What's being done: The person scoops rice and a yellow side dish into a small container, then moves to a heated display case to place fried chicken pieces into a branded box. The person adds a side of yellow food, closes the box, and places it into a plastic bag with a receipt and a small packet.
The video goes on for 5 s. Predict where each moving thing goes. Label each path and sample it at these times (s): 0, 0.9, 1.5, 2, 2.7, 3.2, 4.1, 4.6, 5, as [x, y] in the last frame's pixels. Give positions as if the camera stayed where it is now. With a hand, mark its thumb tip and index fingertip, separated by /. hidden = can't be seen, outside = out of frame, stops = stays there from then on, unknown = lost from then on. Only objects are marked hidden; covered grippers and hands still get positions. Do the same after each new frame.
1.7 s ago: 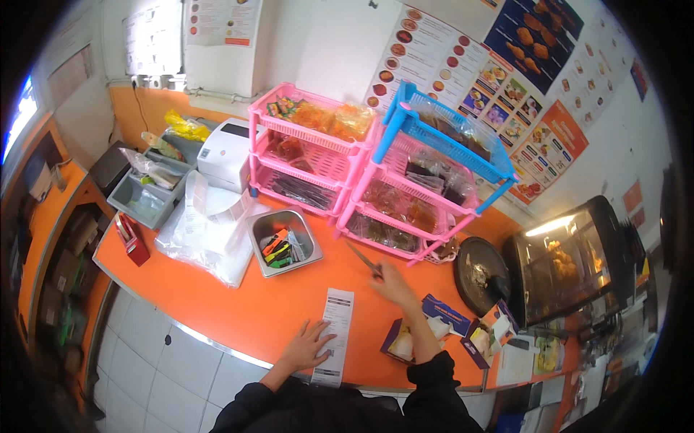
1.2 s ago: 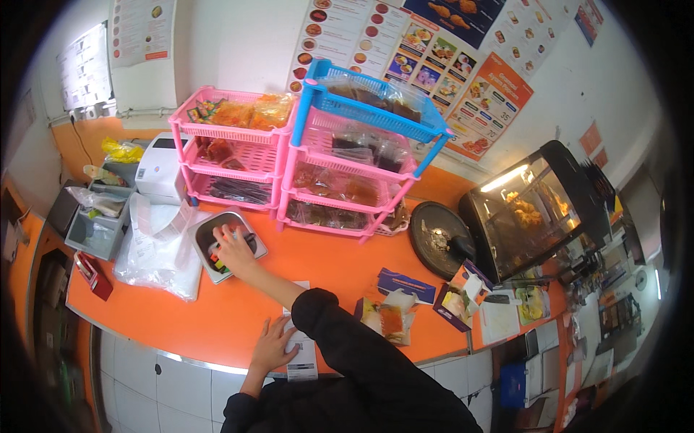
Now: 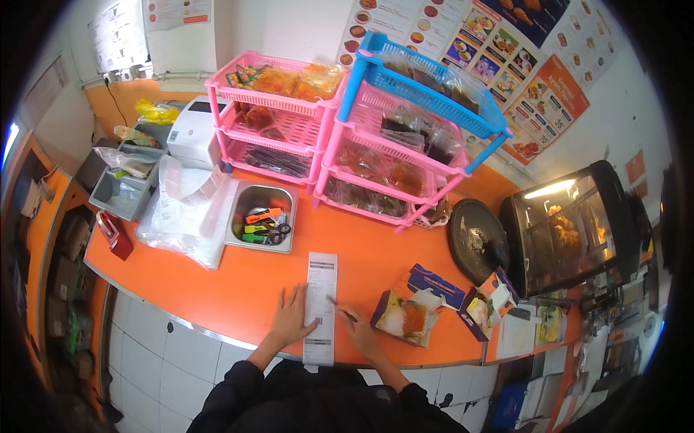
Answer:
black pen: [343, 310] [336, 280] stops
white paper receipt: [320, 309] [341, 297] stops
blue Mang Katsu meal box: [410, 312] [413, 309] [409, 317] [405, 325] [404, 323] [405, 266] [394, 282] stops
blue Mang Katsu meal box: [487, 306] [487, 306] [487, 306] [487, 306] [487, 306] [484, 304] [450, 308] stops
left hand: [317, 321]/[303, 287] [402, 289]/[392, 268] [368, 303]/[379, 285] [366, 342]/[374, 313] [367, 334]/[368, 312] [373, 290]/[374, 253] [356, 296]/[365, 285] [365, 296]/[372, 287] [365, 298]/[372, 287]
right hand: [342, 315]/[339, 309] [430, 313]/[441, 301] [427, 314]/[434, 300] [414, 349]/[418, 323] [385, 342]/[392, 321] [454, 314]/[468, 307] [380, 292]/[380, 273] [379, 291]/[380, 273] [374, 289]/[376, 272]

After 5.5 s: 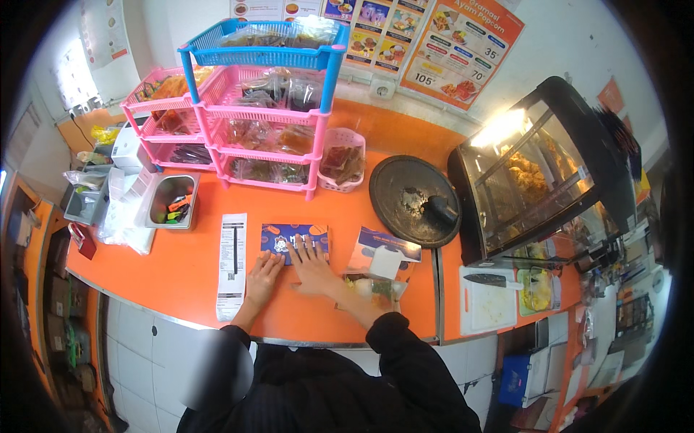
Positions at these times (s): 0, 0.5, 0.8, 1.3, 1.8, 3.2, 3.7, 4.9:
blue Mang Katsu meal box: [377, 273] [377, 273] [377, 273] [360, 280] [342, 292] [338, 310] [315, 294] [281, 236]
left hand: [275, 272]/[283, 257] [268, 277]/[278, 255] [255, 270]/[266, 251] [350, 260]/[333, 243] [301, 264]/[306, 260] [327, 336]/[321, 307] [298, 334]/[283, 296] [132, 237]/[132, 229]
right hand: [291, 278]/[293, 239] [282, 277]/[287, 235] [306, 279]/[306, 246] [382, 277]/[403, 256] [385, 285]/[382, 258] [341, 326]/[360, 293] [343, 285]/[346, 274] [146, 224]/[146, 222]

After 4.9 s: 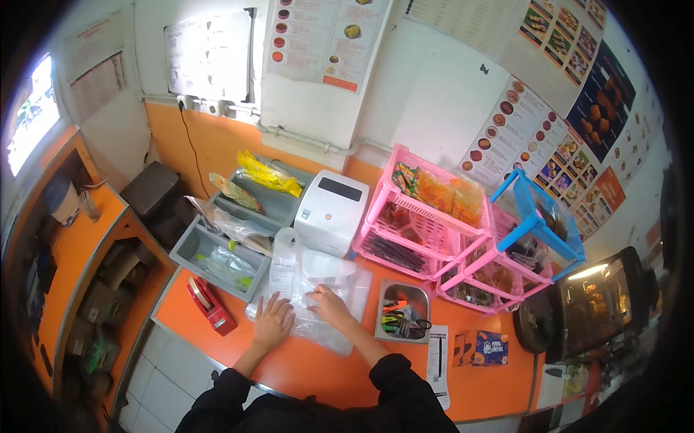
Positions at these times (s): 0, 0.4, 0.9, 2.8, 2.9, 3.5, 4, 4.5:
clear plastic carrier bag: [311, 298] [311, 296] [334, 331] [148, 337] [147, 334] [147, 337] [136, 325] [177, 328]
small clear plastic packet: hidden hidden hidden [232, 259] [237, 255] [232, 252] [250, 242] [194, 335]
left hand: [296, 319]/[295, 309] [304, 312]/[295, 294] [327, 354]/[325, 327] [143, 352]/[136, 348] [141, 349]/[135, 345] [136, 351]/[141, 337] [130, 343]/[118, 314] [154, 345]/[137, 305]
right hand: [312, 305]/[311, 302] [311, 298]/[313, 295] [397, 331]/[389, 325] [239, 267]/[240, 262] [242, 266]/[244, 262] [248, 262]/[248, 255] [260, 252]/[262, 248] [200, 351]/[203, 340]

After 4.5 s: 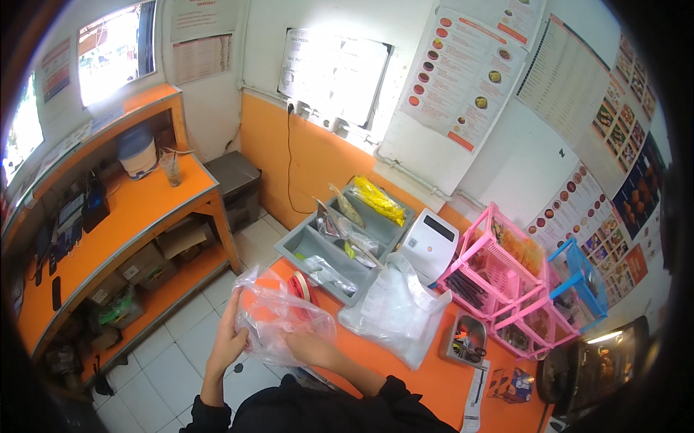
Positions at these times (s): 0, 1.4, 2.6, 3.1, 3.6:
blue Mang Katsu meal box: [518, 385] [518, 385] [489, 419] [499, 403] [463, 401]
clear plastic carrier bag: [280, 320] [319, 334] [475, 395] [484, 400] [455, 401]
left hand: [242, 331]/[238, 288] [289, 342]/[310, 297] [449, 399]/[480, 375] [477, 417]/[481, 389] outside/[443, 421]
right hand: [281, 346]/[284, 336] [300, 347]/[301, 334] [478, 431]/[465, 397] [481, 402]/[486, 360] [440, 421]/[459, 381]

